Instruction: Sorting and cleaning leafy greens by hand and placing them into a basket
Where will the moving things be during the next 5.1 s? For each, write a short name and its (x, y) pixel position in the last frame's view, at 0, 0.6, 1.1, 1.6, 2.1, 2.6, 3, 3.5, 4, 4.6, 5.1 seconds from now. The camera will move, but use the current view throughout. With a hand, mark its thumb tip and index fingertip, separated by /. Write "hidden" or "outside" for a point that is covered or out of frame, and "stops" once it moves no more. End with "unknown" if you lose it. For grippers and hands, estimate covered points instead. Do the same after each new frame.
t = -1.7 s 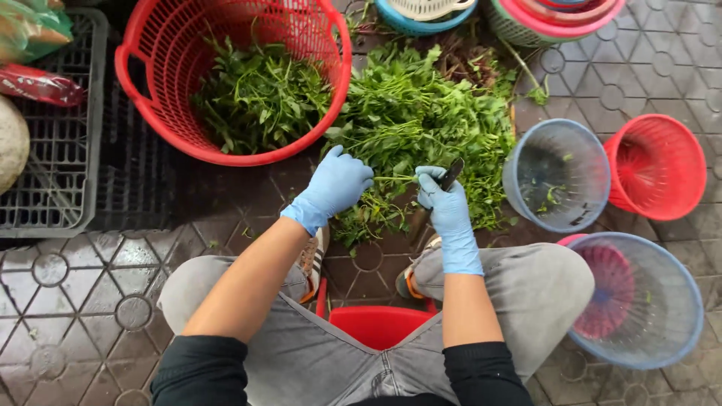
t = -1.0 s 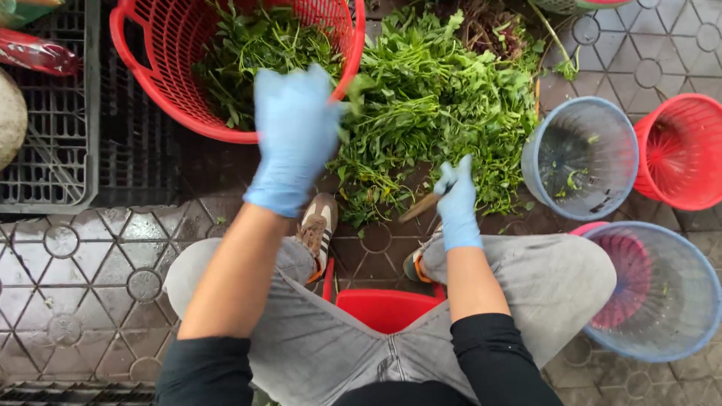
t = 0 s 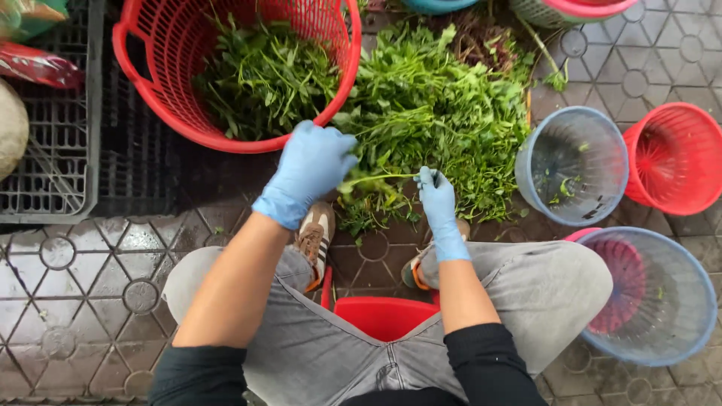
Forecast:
knife with dark blade and wooden handle: (434, 183) (420, 207) (417, 226) (408, 220) (446, 201) (416, 201) (420, 199) (441, 189) (438, 213) (418, 201) (406, 194)
green sprig with yellowish leaves: (367, 180) (390, 165) (328, 64) hidden hidden hidden hidden hidden hidden hidden hidden
bunch of greens with a yellow leaf: hidden hidden hidden (379, 185) (399, 170) (398, 153) (405, 165) (411, 174) (410, 170) hidden hidden
left hand: (355, 160)/(349, 149) (379, 171)/(377, 172) (323, 107)/(305, 89) (343, 138)/(333, 117) (367, 176)/(369, 163) (369, 156)/(370, 154) (386, 176)/(388, 176) (406, 187)/(397, 191) (399, 172)/(395, 179) (316, 128)/(299, 102) (379, 204)/(359, 181)
right hand: (424, 166)/(421, 180) (430, 161)/(417, 165) (437, 188)/(429, 194) (402, 189)/(404, 188) (442, 172)/(439, 167) (431, 167)/(405, 168) (445, 153)/(435, 168) (432, 169)/(428, 157) (482, 165)/(472, 168) (401, 186)/(403, 180) (386, 183)/(387, 173)

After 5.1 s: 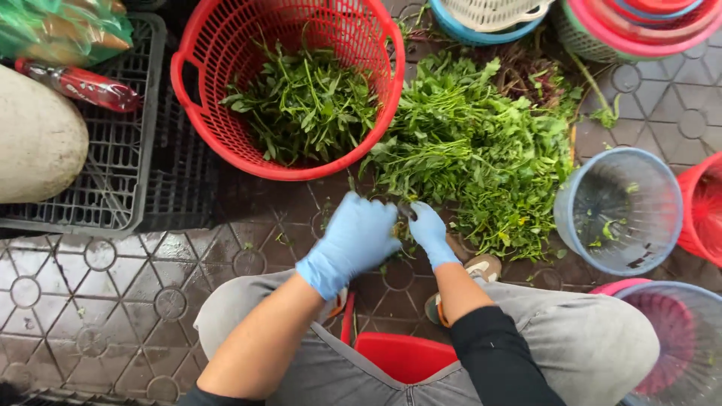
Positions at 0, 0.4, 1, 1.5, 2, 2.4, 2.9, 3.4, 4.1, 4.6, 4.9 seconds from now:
knife with dark blade and wooden handle: (431, 229) (464, 222) (442, 244) (452, 265) (445, 228) (474, 169) (482, 217) (432, 242) (436, 205) (429, 202) (440, 224)
small leafy green sprig: hidden (422, 207) (430, 207) (435, 224) hidden hidden hidden hidden hidden hidden hidden
small bunch of green stems: hidden hidden hidden hidden hidden (439, 161) (443, 208) (425, 209) hidden hidden hidden
left hand: (403, 248)/(385, 223) (409, 213)/(424, 183) (412, 200)/(411, 200) (429, 229)/(429, 234) (353, 183)/(338, 157) (376, 208)/(368, 179) (435, 218)/(432, 198) (421, 221)/(411, 226) (335, 161)/(335, 155) (382, 190)/(376, 171) (377, 204)/(372, 186)
right hand: (411, 216)/(412, 205) (440, 220)/(435, 210) (450, 214)/(437, 210) (493, 212)/(479, 204) (466, 176)/(467, 179) (459, 165)/(466, 159) (454, 206)/(459, 199) (443, 214)/(437, 203) (424, 199)/(429, 192) (424, 199)/(422, 193) (407, 203)/(403, 194)

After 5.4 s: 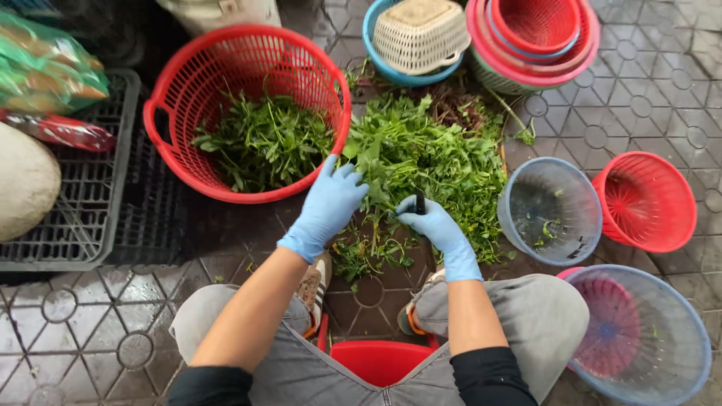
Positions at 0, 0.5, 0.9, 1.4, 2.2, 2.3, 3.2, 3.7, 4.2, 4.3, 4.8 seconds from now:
knife with dark blade and wooden handle: (423, 214) (439, 262) (399, 252) (410, 241) (405, 223) (408, 225) (420, 232) (409, 254) (401, 245) (403, 247) (404, 263)
broad-leafed green stalk: (377, 189) (368, 186) (385, 213) (283, 123) hidden hidden hidden hidden hidden hidden hidden
bunch of leafy greens: hidden hidden hidden hidden (376, 216) (376, 214) (386, 213) (384, 216) (386, 226) (387, 228) (272, 117)
left hand: (360, 202)/(358, 192) (353, 198)/(343, 201) (369, 229)/(368, 230) (296, 173)/(274, 167) (338, 222)/(326, 204) (338, 221)/(327, 205) (394, 223)/(390, 219) (379, 223)/(383, 220) (383, 234)/(389, 226) (384, 238)/(391, 231) (273, 153)/(247, 137)
right hand: (398, 219)/(398, 209) (453, 199)/(425, 207) (412, 202)/(411, 212) (422, 192)/(423, 195) (394, 221)/(397, 219) (393, 221)/(396, 219) (395, 214)/(394, 210) (395, 219)/(392, 202) (390, 211)/(390, 213) (398, 206)/(397, 213) (425, 221)/(424, 218)

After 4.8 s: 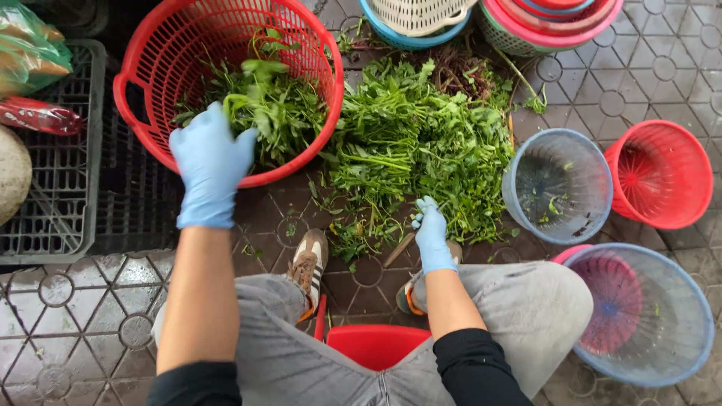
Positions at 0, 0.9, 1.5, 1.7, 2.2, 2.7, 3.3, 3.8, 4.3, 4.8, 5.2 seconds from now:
knife with dark blade and wooden handle: (405, 242) (431, 213) (458, 182) (461, 197) (433, 237) (410, 237) (419, 170) (415, 159) (443, 176) (434, 189) (427, 199)
long green stalk: hidden hidden (401, 133) (406, 156) (386, 161) (385, 216) hidden hidden hidden hidden hidden
bunch of leafy green stems: hidden hidden hidden hidden hidden hidden (390, 160) (377, 156) (389, 177) (385, 176) (387, 201)
left hand: (259, 135)/(229, 117) (327, 232)/(325, 206) (335, 176)/(333, 149) (364, 179)/(366, 144) (361, 183)/(355, 182) (374, 223)/(370, 223) (316, 184)/(309, 161) (327, 188)/(321, 164) (376, 190)/(375, 157) (370, 189)/(372, 181) (373, 213)/(370, 209)
right hand: (427, 199)/(425, 196) (407, 170)/(416, 162) (464, 135)/(459, 138) (468, 150)/(460, 153) (440, 179)/(416, 192) (425, 178)/(428, 187) (410, 170)/(411, 164) (402, 160)/(408, 154) (409, 184)/(413, 173) (427, 174)/(411, 188) (403, 185)/(398, 187)

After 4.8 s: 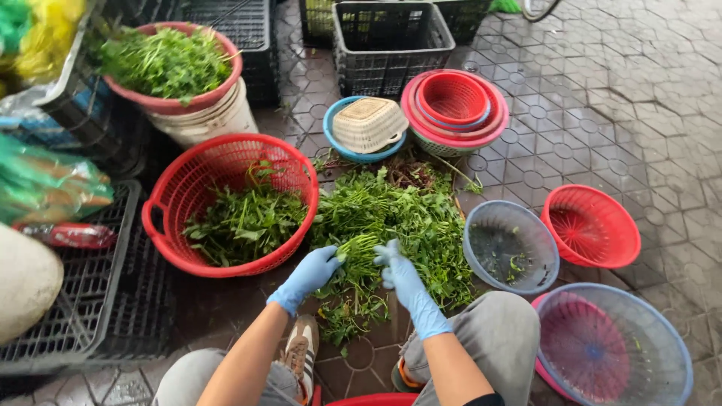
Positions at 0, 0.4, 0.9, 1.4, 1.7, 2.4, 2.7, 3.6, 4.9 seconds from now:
knife with dark blade and wooden handle: (389, 250) (386, 260) (382, 272) (377, 286) (371, 285) (396, 265) (396, 263) (389, 248) (398, 288)
bunch of leafy green stems: (353, 249) (354, 265) (349, 259) (350, 259) (356, 264) hidden hidden hidden hidden
bunch of leafy green stalks: hidden hidden hidden hidden hidden hidden hidden (349, 258) (304, 268)
left hand: (342, 261)/(343, 256) (345, 277)/(343, 275) (333, 268)/(329, 268) (338, 268)/(331, 265) (350, 277)/(345, 279) (301, 281)/(295, 266) (304, 281)/(298, 259) (333, 259)/(331, 254) (339, 262)/(341, 265)
right hand: (379, 237)/(372, 253) (364, 250)/(361, 253) (389, 242)/(365, 254) (362, 257)/(362, 254) (368, 250)/(369, 256) (390, 258)/(392, 255) (378, 256)/(374, 237) (375, 251)/(373, 248) (408, 253)/(406, 259)

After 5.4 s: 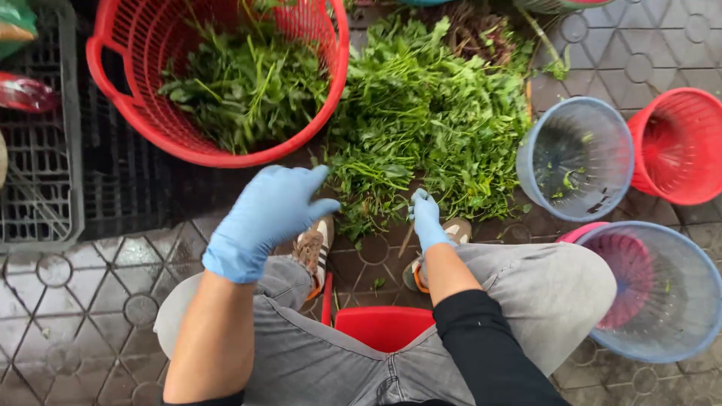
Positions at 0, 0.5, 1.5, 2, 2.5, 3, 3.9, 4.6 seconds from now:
knife with dark blade and wooden handle: (410, 231) (436, 190) (428, 207) (408, 217) (391, 213) (381, 221) (458, 175) (430, 200)
slender green sprig: hidden (379, 166) (400, 183) hidden hidden hidden hidden hidden
slender green sprig: hidden hidden hidden hidden hidden hidden (389, 127) (401, 164)
left hand: (336, 201)/(318, 174) (348, 164)/(345, 154) (369, 175)/(370, 176) (327, 193)/(309, 182) (355, 200)/(334, 184) (364, 204)/(343, 189) (347, 129)/(343, 111) (392, 167)/(392, 168)
right hand: (414, 194)/(417, 190) (417, 162)/(418, 162) (468, 160)/(454, 169) (410, 182)/(411, 182) (399, 171)/(401, 175) (384, 182)/(382, 191) (452, 131)/(448, 137) (436, 167)/(421, 150)

